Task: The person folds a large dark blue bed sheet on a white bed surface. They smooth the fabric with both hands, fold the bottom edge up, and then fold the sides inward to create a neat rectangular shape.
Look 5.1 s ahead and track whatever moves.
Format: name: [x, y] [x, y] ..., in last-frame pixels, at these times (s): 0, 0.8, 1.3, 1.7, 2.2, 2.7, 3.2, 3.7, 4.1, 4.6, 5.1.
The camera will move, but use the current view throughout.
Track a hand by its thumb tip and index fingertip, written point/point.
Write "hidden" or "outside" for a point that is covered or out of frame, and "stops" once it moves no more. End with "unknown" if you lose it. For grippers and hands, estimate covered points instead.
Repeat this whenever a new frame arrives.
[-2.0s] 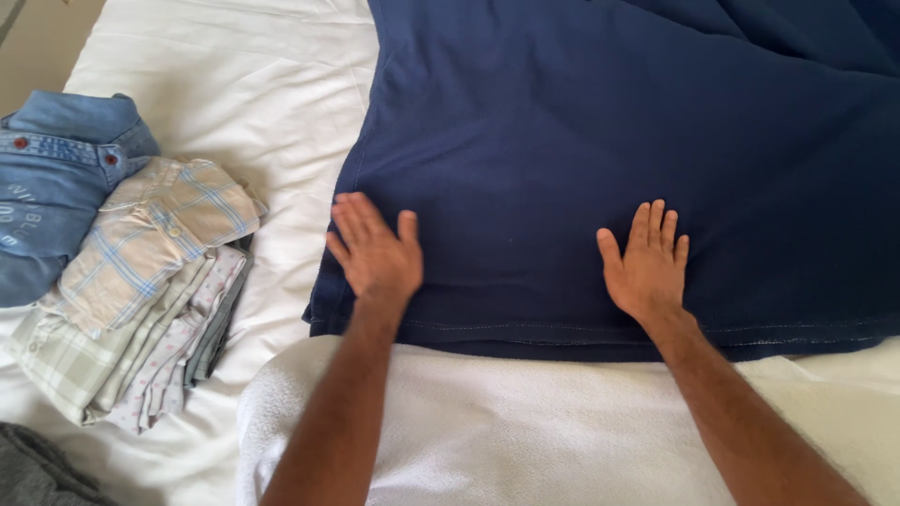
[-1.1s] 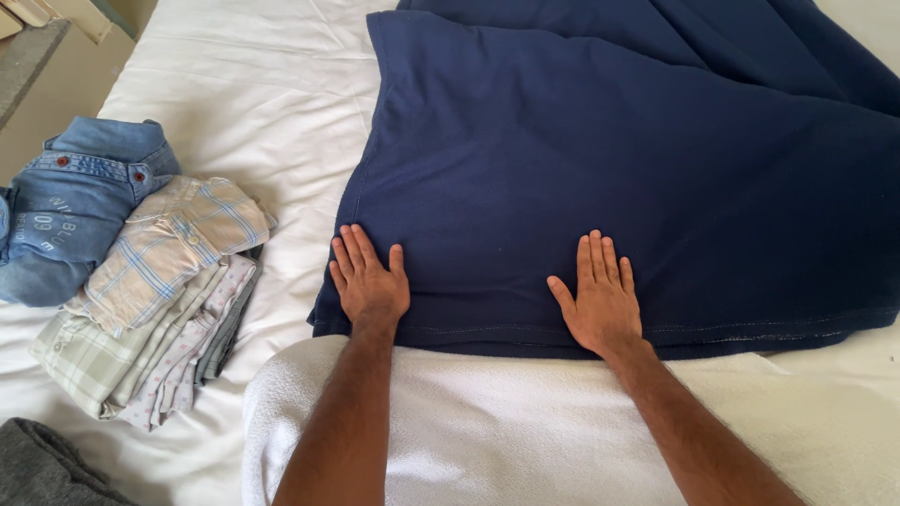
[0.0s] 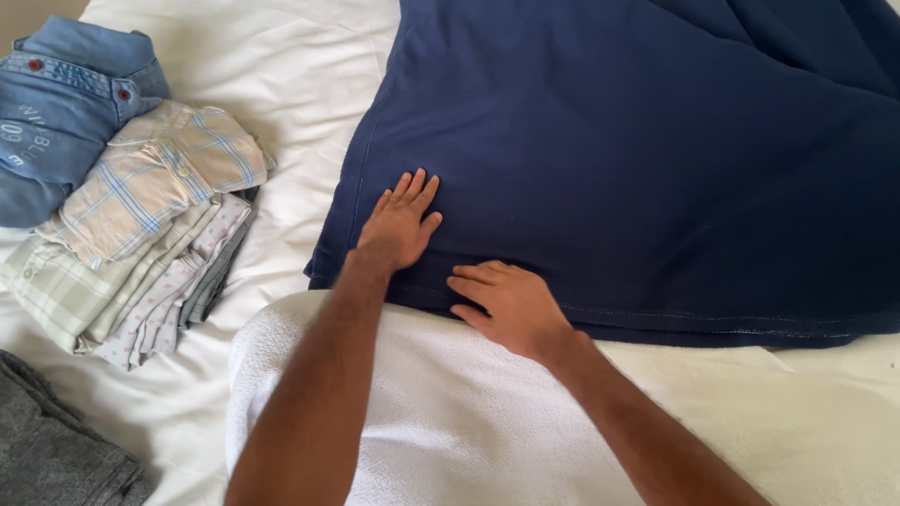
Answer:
left hand: [437, 212]/[432, 176] [444, 208]/[425, 166] [424, 197]/[389, 162] [457, 200]/[440, 160] [415, 181]/[369, 151] [480, 193]/[469, 156] [440, 168]/[403, 138] [441, 169]/[403, 139] [491, 174]/[478, 131] [459, 151]/[432, 111] [435, 160]/[409, 125]
right hand: [456, 309]/[455, 281] [490, 314]/[499, 286] [520, 295]/[514, 290] [516, 242]/[538, 194] [550, 235]/[582, 194] [510, 219]/[525, 173] [553, 188]/[583, 151] [565, 196]/[610, 165] [512, 185]/[527, 146] [546, 167]/[572, 131] [576, 186]/[612, 153]

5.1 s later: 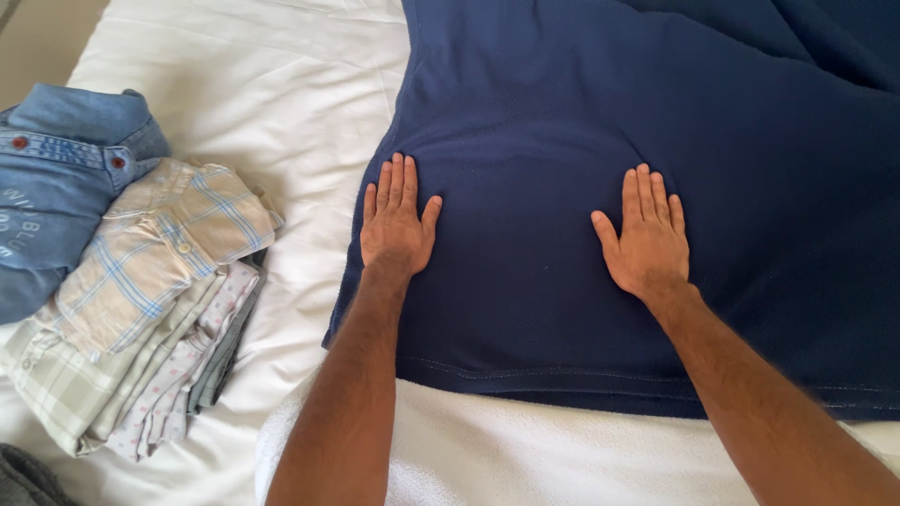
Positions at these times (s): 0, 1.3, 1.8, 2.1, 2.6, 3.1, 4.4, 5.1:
dark blue bed sheet: [626, 190] [626, 190] [626, 190] [626, 190] [626, 190] [626, 190] [691, 153] [690, 129]
left hand: [438, 197]/[408, 159] [431, 242]/[382, 209] [504, 260]/[487, 215] [469, 243]/[435, 204] [439, 243]/[388, 215] [552, 302]/[537, 249] [426, 341]/[437, 313] [376, 373]/[340, 317]
right hand: [597, 214]/[635, 173] [637, 279]/[678, 236] [568, 284]/[598, 229] [593, 279]/[632, 232] [624, 275]/[667, 234] [595, 324]/[616, 269] [686, 372]/[670, 311] [843, 303]/[820, 263]

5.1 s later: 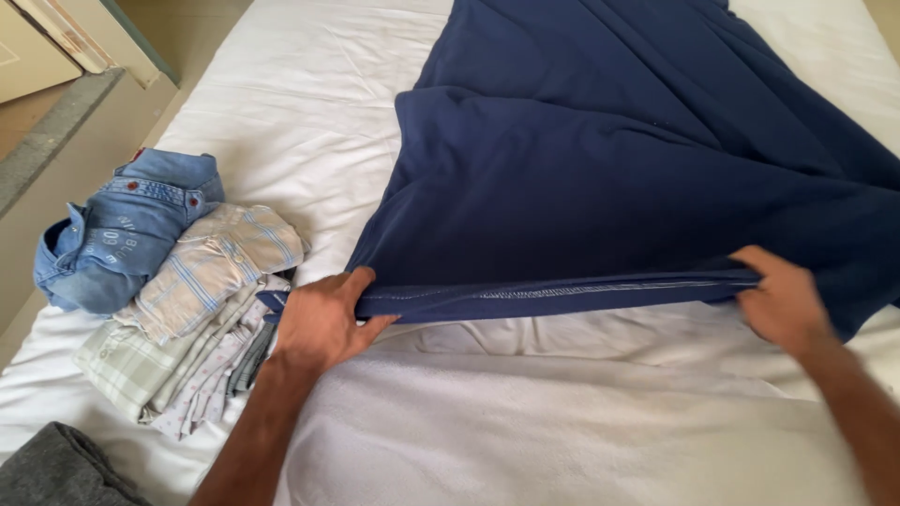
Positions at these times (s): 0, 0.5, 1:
dark blue bed sheet: [619, 169] [602, 231] [608, 275]
left hand: [390, 319]/[368, 276] [304, 437]/[318, 389] [367, 378]/[384, 388]

